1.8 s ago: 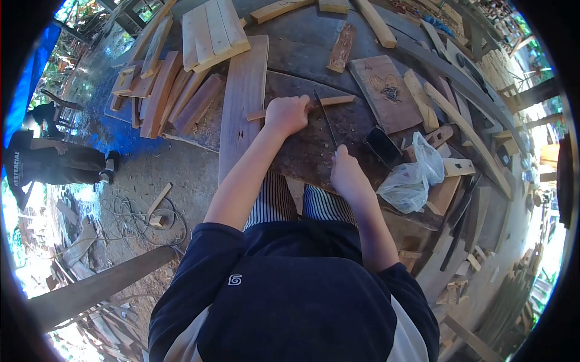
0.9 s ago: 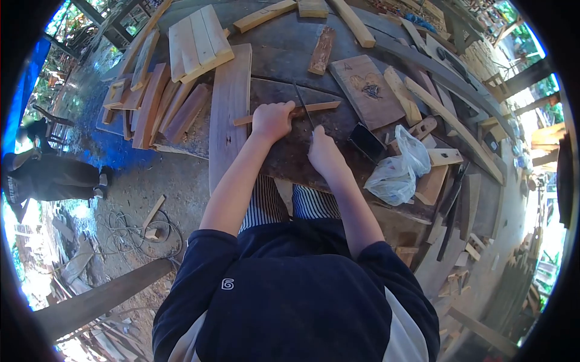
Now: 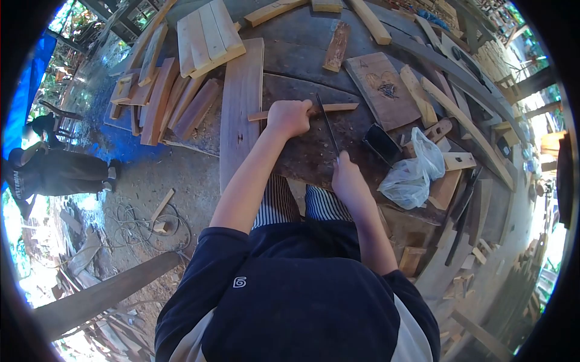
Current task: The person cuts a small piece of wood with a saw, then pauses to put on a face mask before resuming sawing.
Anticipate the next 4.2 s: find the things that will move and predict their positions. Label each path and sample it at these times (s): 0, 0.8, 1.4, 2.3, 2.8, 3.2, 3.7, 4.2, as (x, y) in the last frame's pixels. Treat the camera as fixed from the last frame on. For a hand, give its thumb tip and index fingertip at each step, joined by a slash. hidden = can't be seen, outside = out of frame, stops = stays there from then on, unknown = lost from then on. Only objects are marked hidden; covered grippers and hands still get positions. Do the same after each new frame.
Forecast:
small hand saw with white wrapped handle: (331, 135) (326, 111) (329, 119) (324, 114) (323, 109) (330, 127) (333, 143) (331, 132)
right hand: (335, 164)/(341, 163) (329, 135)/(333, 132) (333, 147)/(337, 145) (331, 141)/(335, 139) (329, 133)/(333, 132) (334, 153)/(339, 154) (339, 169)/(344, 168) (335, 156)/(341, 157)

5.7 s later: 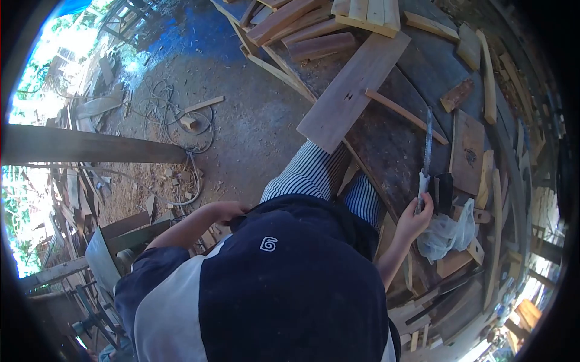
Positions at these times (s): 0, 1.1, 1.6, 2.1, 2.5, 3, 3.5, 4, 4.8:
white face mask: hidden hidden (250, 160) (340, 170) (357, 184) (348, 186) (336, 188) (391, 95) hidden
left hand: (252, 218)/(255, 216) (260, 209)/(264, 209) (246, 150)/(250, 151) (329, 158)/(336, 157) (344, 179)/(345, 164) (337, 197)/(339, 186) (326, 192)/(330, 183) (332, 27)/(332, 36) unknown
right hand: (418, 200)/(424, 194) (416, 203)/(418, 198) (405, 188)/(410, 181) (346, 182)/(346, 176) (359, 191)/(377, 166) (360, 198)/(368, 182) (355, 194)/(356, 187) (414, 131)/(421, 123) unknown

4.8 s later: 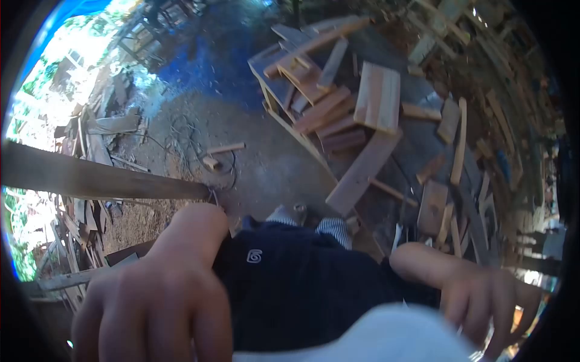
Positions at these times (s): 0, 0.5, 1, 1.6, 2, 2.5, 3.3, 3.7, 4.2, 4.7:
small hand saw with white wrapped handle: (401, 217) (401, 217) (401, 217) (401, 217) (401, 217) (397, 217) (396, 201) (392, 209) (399, 203) (394, 203)

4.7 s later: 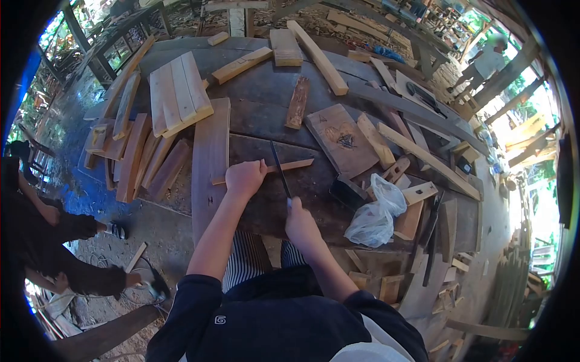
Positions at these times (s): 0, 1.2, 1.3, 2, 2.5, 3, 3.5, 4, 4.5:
small hand saw with white wrapped handle: (284, 181) (294, 197) (289, 187) (286, 174) (282, 170) (281, 168) (287, 180) (291, 201) (291, 199)
thin wooden strip: (268, 169) (271, 171) (270, 172) (273, 175) (271, 173) (273, 171) (273, 181) (266, 171) (267, 171)
left hand: (263, 162)/(256, 173) (265, 164)/(257, 174) (266, 165)/(257, 176) (270, 165)/(261, 176) (267, 164)/(259, 175) (272, 168)/(261, 175) (281, 185)/(270, 177) (268, 176)/(263, 168) (270, 175)/(262, 169)
right hand: (291, 208)/(294, 206) (301, 220)/(303, 220) (296, 211)/(298, 209) (293, 200)/(296, 200) (290, 199)/(292, 195) (290, 191)/(293, 190) (290, 201)/(294, 202) (298, 225)/(300, 223) (298, 224)/(300, 220)

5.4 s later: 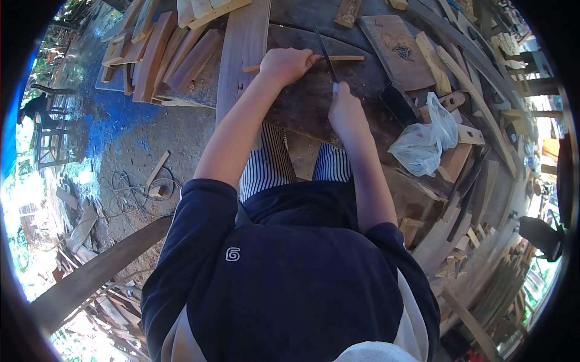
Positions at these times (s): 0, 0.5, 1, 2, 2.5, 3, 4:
small hand saw with white wrapped handle: (330, 68) (337, 80) (338, 87) (343, 96) (343, 95) (343, 94) (340, 106)
right hand: (338, 99)/(341, 97) (343, 109)/(346, 108) (343, 112)/(346, 112) (347, 117)/(348, 115) (348, 119)/(351, 119) (346, 118)/(349, 119) (342, 137)/(343, 131)

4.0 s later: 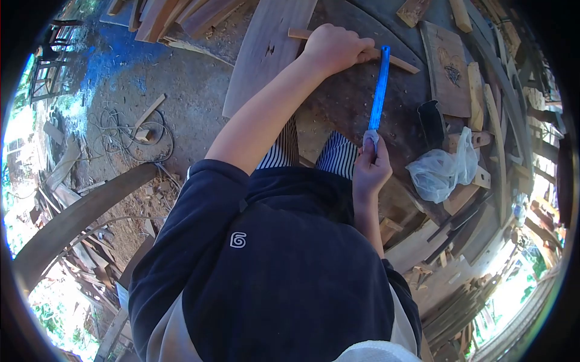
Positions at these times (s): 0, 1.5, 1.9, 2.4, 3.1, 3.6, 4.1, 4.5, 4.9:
small hand saw with white wrapped handle: (377, 106) (359, 83) (353, 94) (364, 86) (390, 86) (387, 76) (387, 60) (390, 88) (387, 78)
left hand: (371, 55)/(360, 45) (368, 50)/(359, 40) (370, 50)/(359, 39) (369, 50)/(357, 40) (370, 51)/(360, 41) (373, 51)/(360, 42) (376, 42)/(353, 40) (375, 47)/(354, 40) (375, 50)/(356, 41)
right hand: (369, 140)/(371, 133) (377, 120)/(372, 121) (387, 123)/(381, 129) (389, 120)/(389, 129) (388, 124)/(392, 113) (389, 109)/(392, 97) (390, 93)/(390, 86) (389, 117)/(389, 112) (386, 109)/(388, 102)

